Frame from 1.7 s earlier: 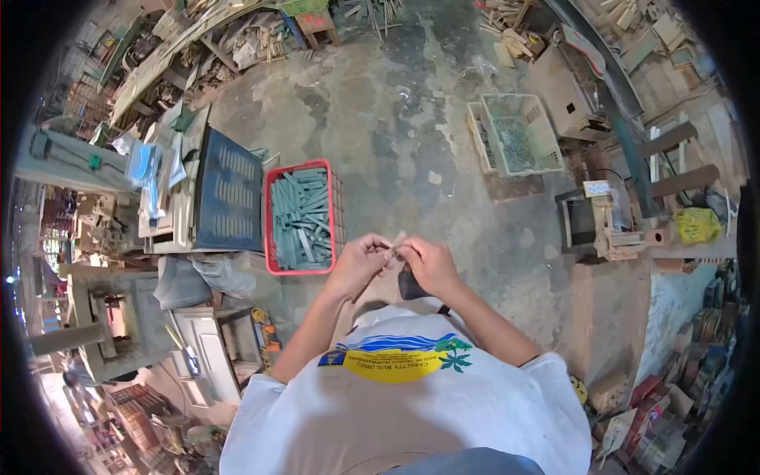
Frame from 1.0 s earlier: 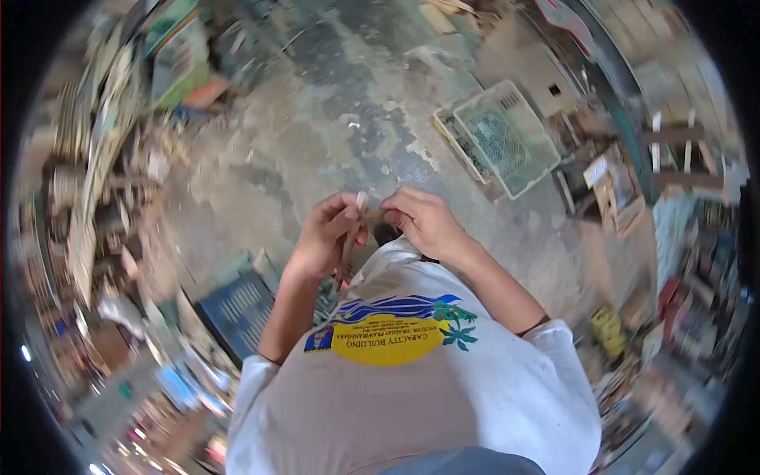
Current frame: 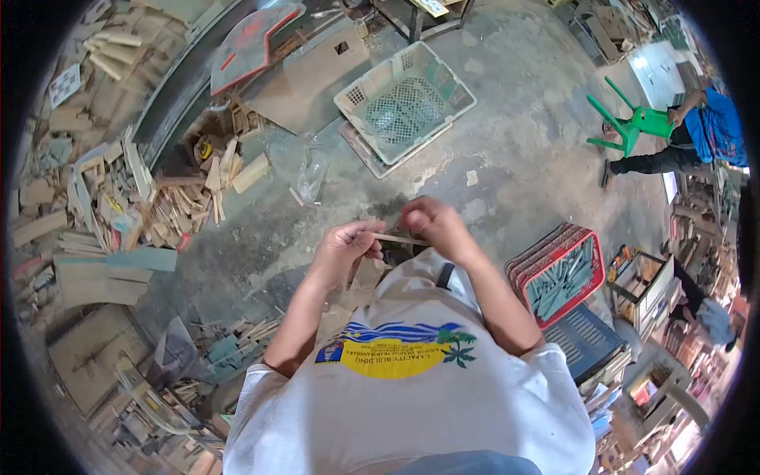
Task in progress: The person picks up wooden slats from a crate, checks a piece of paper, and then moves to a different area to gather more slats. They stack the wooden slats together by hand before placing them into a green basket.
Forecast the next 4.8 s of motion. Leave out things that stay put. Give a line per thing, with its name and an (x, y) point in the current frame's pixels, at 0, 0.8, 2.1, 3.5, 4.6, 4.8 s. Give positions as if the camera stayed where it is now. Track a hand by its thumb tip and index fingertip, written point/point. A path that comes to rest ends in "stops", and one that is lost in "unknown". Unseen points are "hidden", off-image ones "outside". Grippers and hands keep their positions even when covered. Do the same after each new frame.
thin wooden stick: (392, 239) (331, 223) (368, 150) hidden (426, 179) (431, 195)
pale green plastic crate: (405, 103) (407, 101) (457, 72) (496, 217) stops
left hand: (370, 233)/(381, 225) (323, 216)/(324, 233) (377, 150)/(373, 158) (359, 129)/(349, 135) (429, 181)/(431, 192) (433, 198)/(433, 214)
right hand: (406, 217)/(405, 215) (405, 146)/(412, 148) (456, 99)/(462, 101) (69, 190)/(101, 175) (409, 214)/(424, 213) (416, 222)/(428, 223)

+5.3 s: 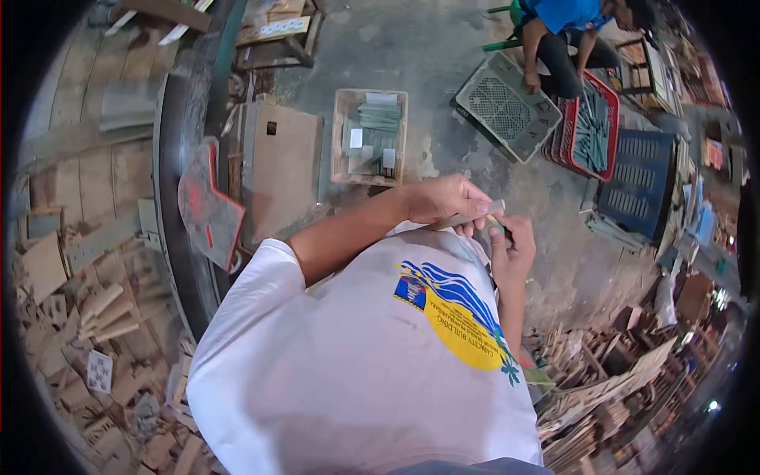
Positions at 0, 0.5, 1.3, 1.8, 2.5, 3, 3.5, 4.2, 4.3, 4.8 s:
thin wooden stick: (465, 217) (460, 210) (479, 232) (455, 229) (449, 232) (450, 235) (449, 233) (369, 191) (345, 192) (197, 190)
left hand: (488, 208)/(495, 217) (482, 201)/(481, 219) (504, 226)/(511, 236) (478, 219)/(493, 227) (470, 222)/(486, 230) (468, 224)/(486, 232) (465, 221)/(482, 228) (370, 193)/(387, 191) (342, 194)/(359, 190) (183, 195)/(188, 197)
right hand: (495, 228)/(499, 220) (490, 214)/(497, 206) (509, 241)/(514, 234) (489, 229)/(496, 224) (483, 231)/(486, 225) (479, 238)/(487, 232) (476, 235)/(484, 231) (392, 194)/(397, 190) (369, 195)/(373, 187) (413, 172)/(416, 167)

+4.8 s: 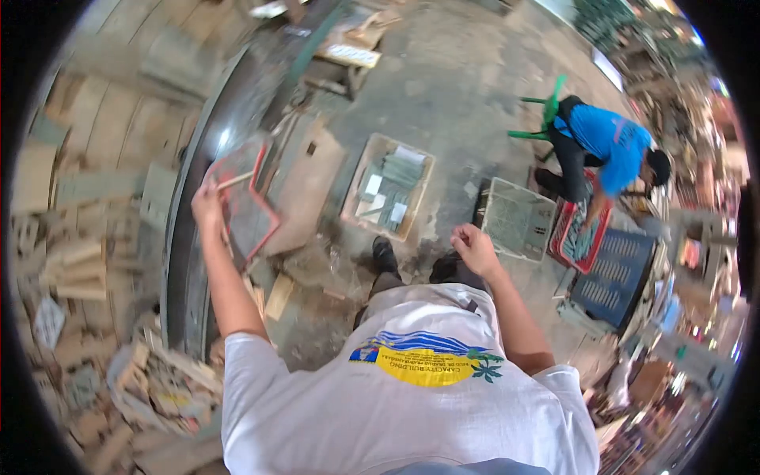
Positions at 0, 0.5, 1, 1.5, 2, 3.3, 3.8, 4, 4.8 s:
left hand: (215, 183)/(217, 186) (246, 134)/(243, 138) (433, 58)/(431, 63) outside outside outside outside outside outside
right hand: (454, 239)/(456, 236) (512, 177)/(507, 188) (565, 38)/(560, 43) (578, 39)/(574, 42) (591, 30)/(592, 35) unknown

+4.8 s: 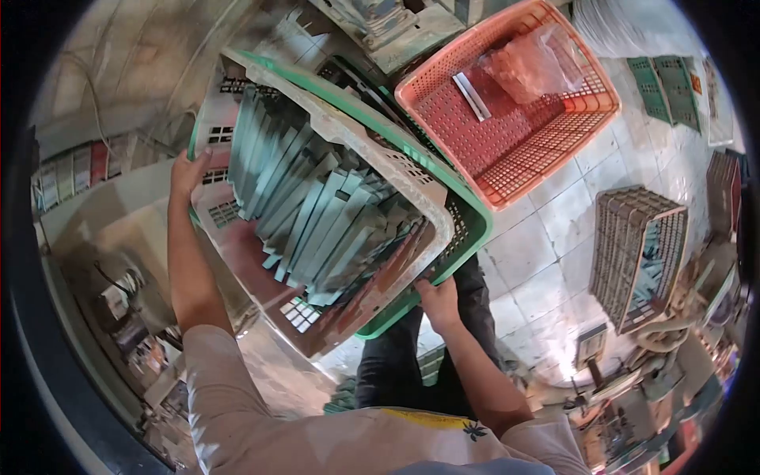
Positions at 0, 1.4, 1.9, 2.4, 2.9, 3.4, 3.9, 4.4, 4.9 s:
green plastic crate: (350, 196) (549, 117) (547, 96) (548, 94) (550, 93) (501, 98) stops
pinkish crate of teal slats: (318, 208) (581, 105) (571, 85) (567, 75) (590, 92) (570, 79) stops
white crate of teal slats with cardboard divider: hidden (346, 150) (346, 150) (346, 150) (346, 150) (346, 150) (357, 153) (366, 167) (353, 239)
left hand: (209, 149)/(203, 150) (467, 206)/(431, 239) (509, 215)/(479, 230) (486, 204)/(474, 227) (485, 197)/(475, 217) (420, 283)/(427, 282) (370, 218)/(378, 217) (385, 235)/(379, 231) (392, 339)/(388, 325)
right hand: (419, 282)/(424, 271) (691, 116)/(688, 113) (668, 55)/(665, 52) (667, 39)/(663, 37) unknown

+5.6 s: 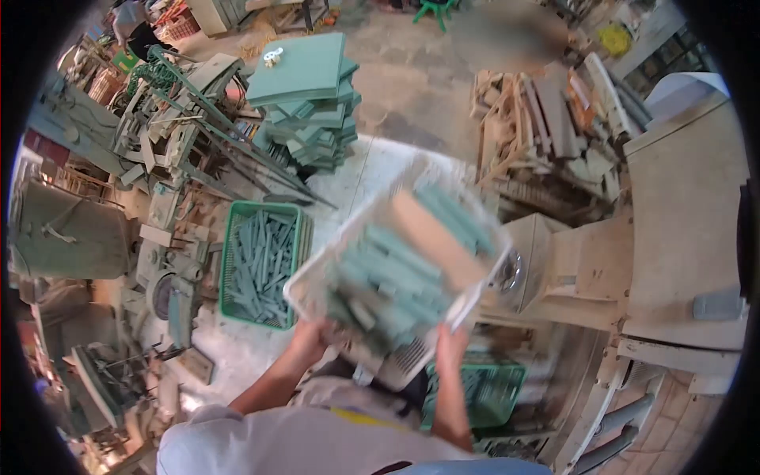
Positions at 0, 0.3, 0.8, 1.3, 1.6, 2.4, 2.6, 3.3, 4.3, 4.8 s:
white crate of teal slats with cardboard divider: (400, 268) (441, 137) (452, 33) outside outside outside outside outside outside (491, 0)
left hand: (330, 322)/(331, 300) (379, 179)/(373, 167) (424, 37)/(421, 39) outside outside outside outside outside outside outside
right hand: (442, 327)/(447, 323) (498, 185)/(496, 188) (500, 56)/(500, 61) (518, 9)/(517, 12) outside outside outside outside outside outside

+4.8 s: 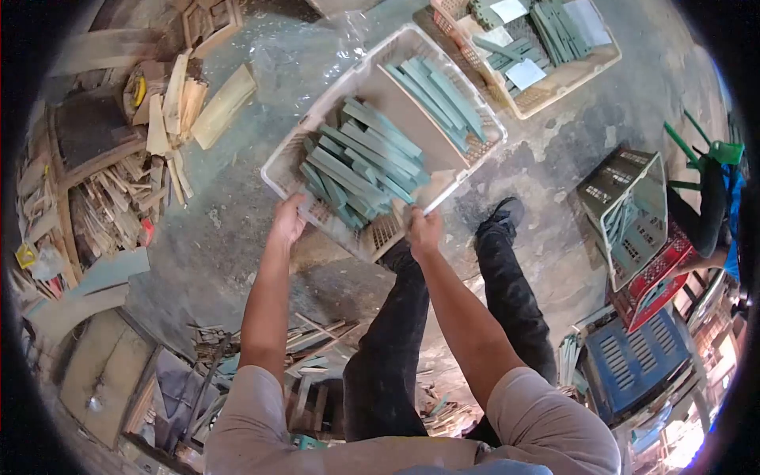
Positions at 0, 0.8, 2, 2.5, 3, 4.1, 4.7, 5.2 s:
white crate of teal slats with cardboard divider: (384, 142) (383, 121) stops
handwritten notepad sheet: (587, 23) (587, 23) (587, 23) (587, 23) (587, 23) (650, 12) outside outside
left hand: (301, 193)/(305, 187) (437, 430)/(424, 430) (539, 107)/(536, 101) (533, 110)/(529, 102) stops
right hand: (415, 207)/(414, 204) (562, 111)/(563, 119) (595, 46)/(607, 41) (579, 38)/(587, 34) (601, 46)/(608, 46) unknown

